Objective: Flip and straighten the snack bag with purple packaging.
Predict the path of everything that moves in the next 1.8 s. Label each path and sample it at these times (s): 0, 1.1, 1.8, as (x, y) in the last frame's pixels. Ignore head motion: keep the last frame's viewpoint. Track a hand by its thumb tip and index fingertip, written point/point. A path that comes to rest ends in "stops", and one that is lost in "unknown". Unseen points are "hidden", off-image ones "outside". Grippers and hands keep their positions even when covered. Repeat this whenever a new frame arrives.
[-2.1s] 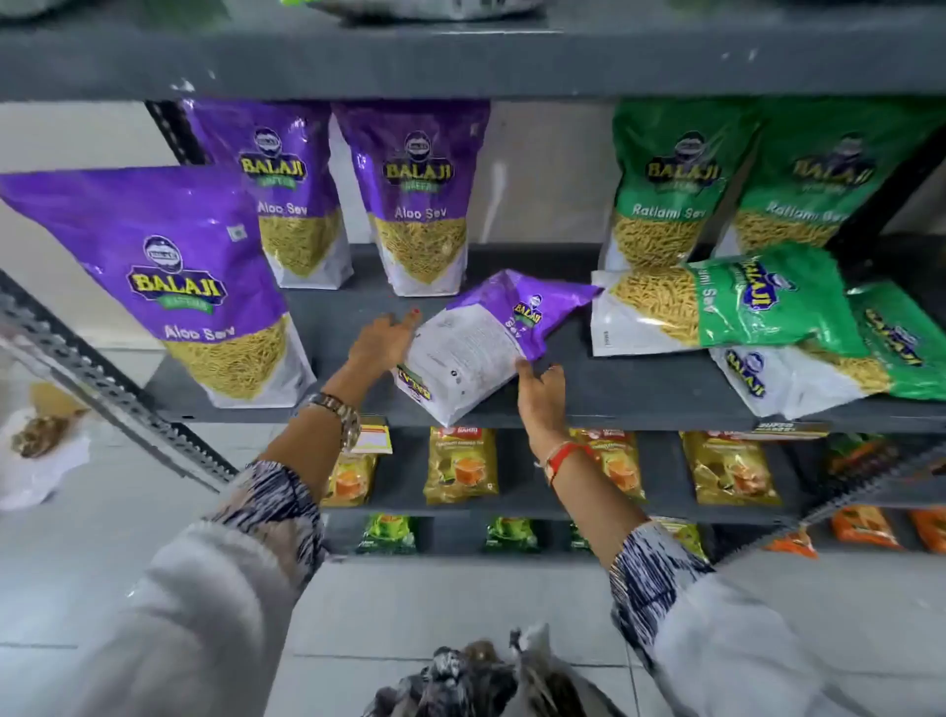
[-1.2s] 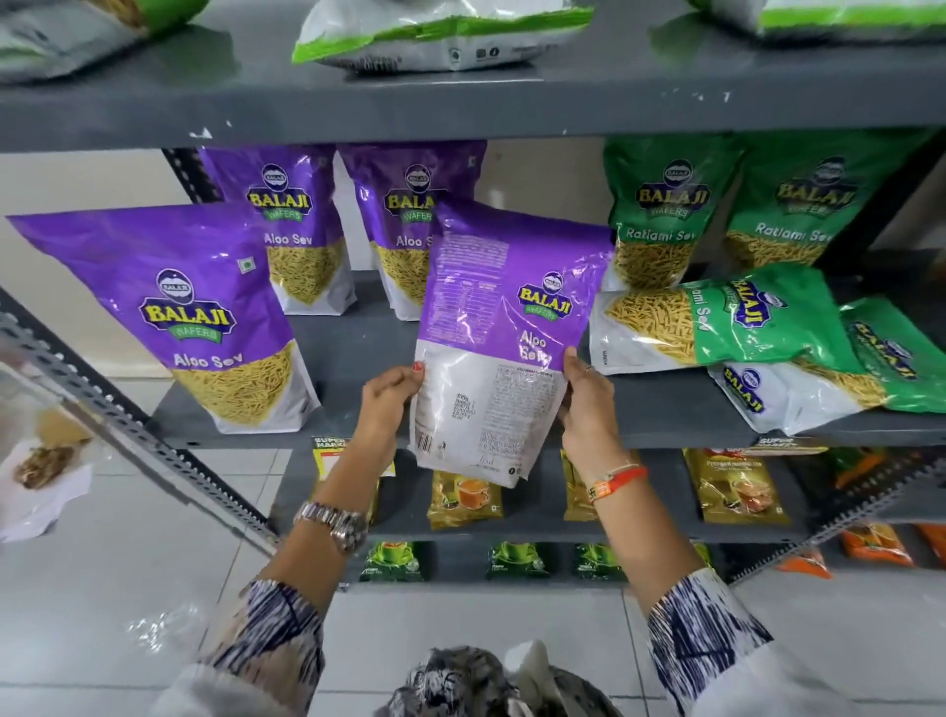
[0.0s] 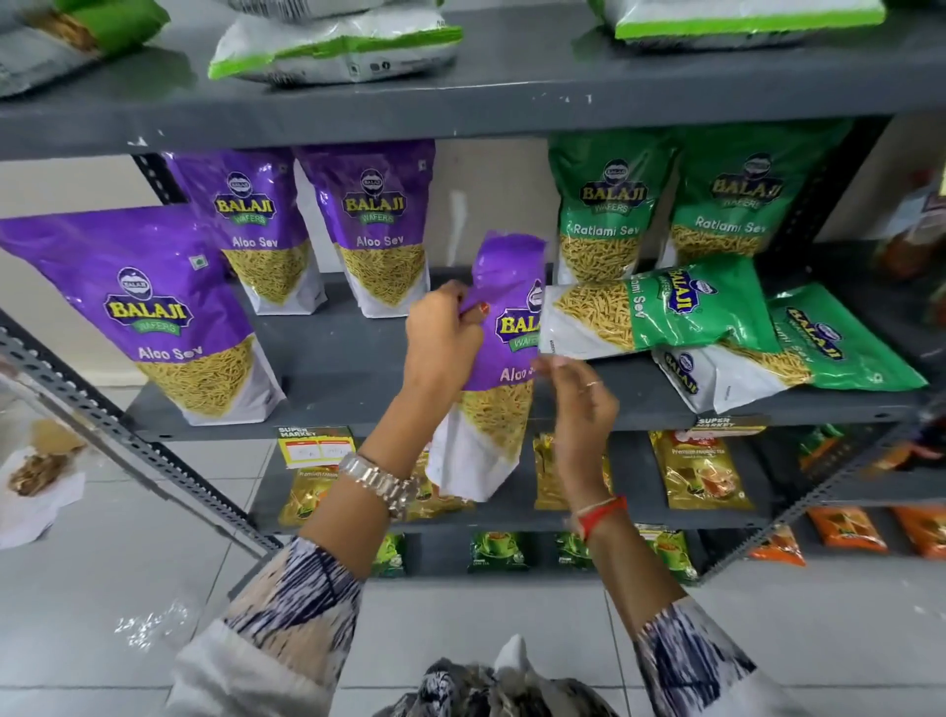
purple Aloo Sev snack bag: (497, 362) (449, 334) (351, 310)
left hand: (476, 302)/(472, 300) (438, 425)/(432, 384) (332, 373)/(330, 346)
right hand: (550, 360)/(539, 354) (479, 373)/(481, 363) (354, 341)/(375, 325)

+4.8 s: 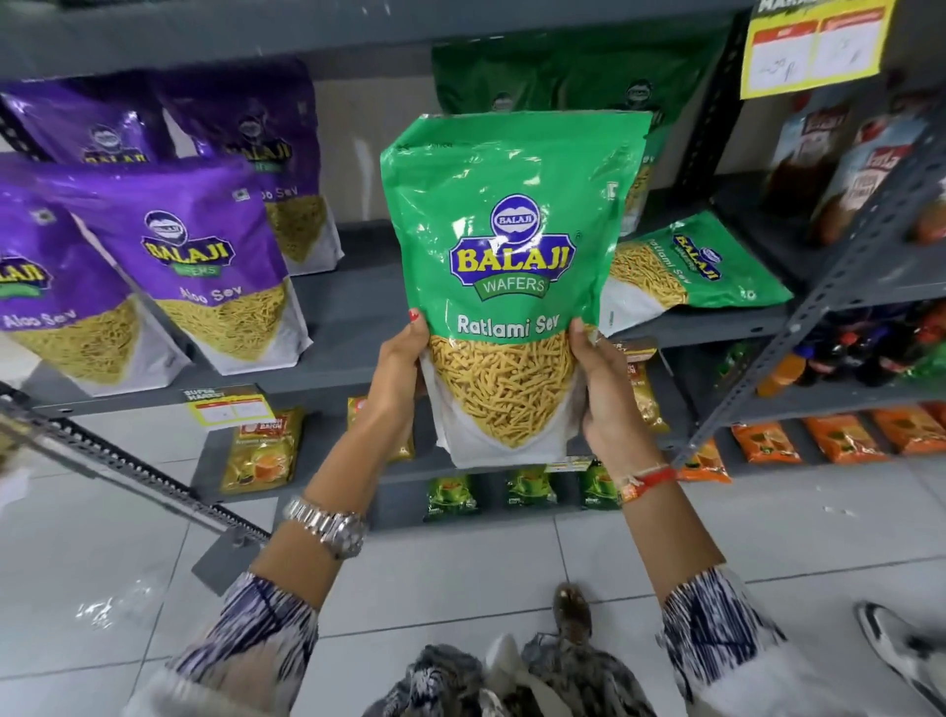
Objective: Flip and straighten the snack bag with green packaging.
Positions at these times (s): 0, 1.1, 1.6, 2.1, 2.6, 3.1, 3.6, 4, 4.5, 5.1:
green Ratlami Sev snack bag: (510, 288) (483, 211) stops
green Ratlami Sev snack bag: (683, 273) (683, 273) (683, 273) (672, 269) (685, 279) (697, 297) (680, 241) (663, 212) (681, 203) (694, 205)
left hand: (424, 311)/(458, 315) (412, 246)/(421, 255) (634, 217)/(628, 220) (661, 244)/(638, 254) (652, 323)/(649, 321) (657, 391)/(640, 355) (636, 320)/(634, 290) (626, 279)/(615, 251) (667, 264)/(629, 243) (658, 274)/(625, 249)
right hand: (568, 328)/(547, 320) (549, 252)/(556, 230) (636, 285)/(642, 315) (655, 286)/(643, 299) (704, 324)/(682, 334) (731, 390)/(717, 364) (700, 302)/(699, 284) (674, 261)/(674, 248) (693, 249)/(694, 233) (715, 250)/(739, 238)

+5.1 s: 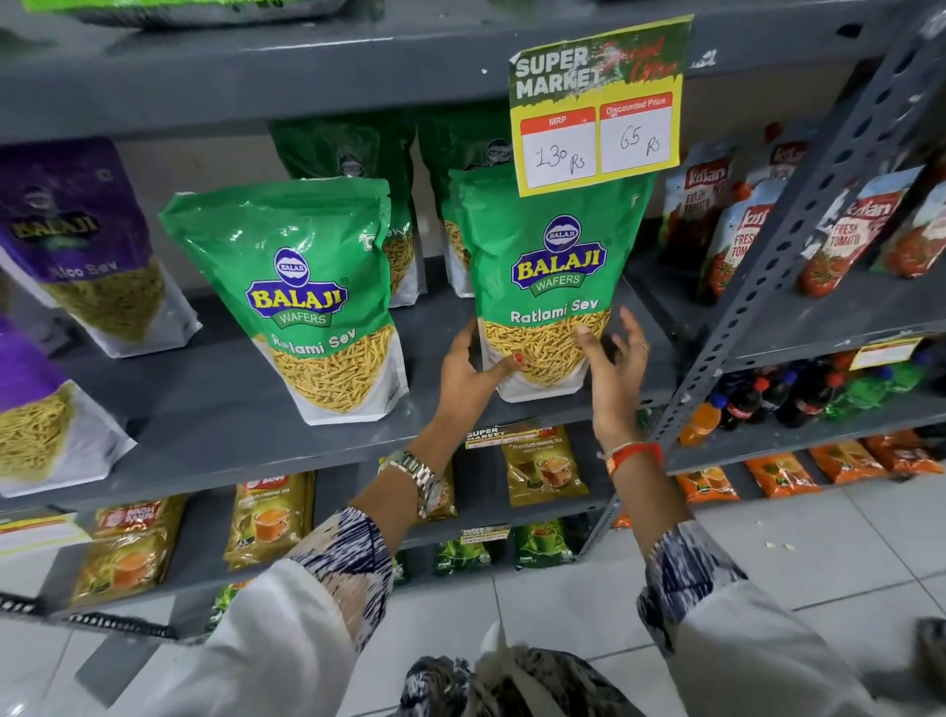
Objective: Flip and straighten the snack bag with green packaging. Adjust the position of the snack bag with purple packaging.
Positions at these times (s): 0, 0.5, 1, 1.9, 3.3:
green Ratlami Sev snack bag: (303, 300) (303, 300) (363, 302) (390, 305) (390, 305)
left hand: (521, 359)/(491, 326) (271, 355)/(245, 355) (344, 373)/(315, 339) (132, 450)/(128, 435) outside
right hand: (580, 331)/(609, 313) (368, 375)/(406, 343) (392, 345)/(440, 328) (252, 439)/(267, 419) outside/(36, 446)

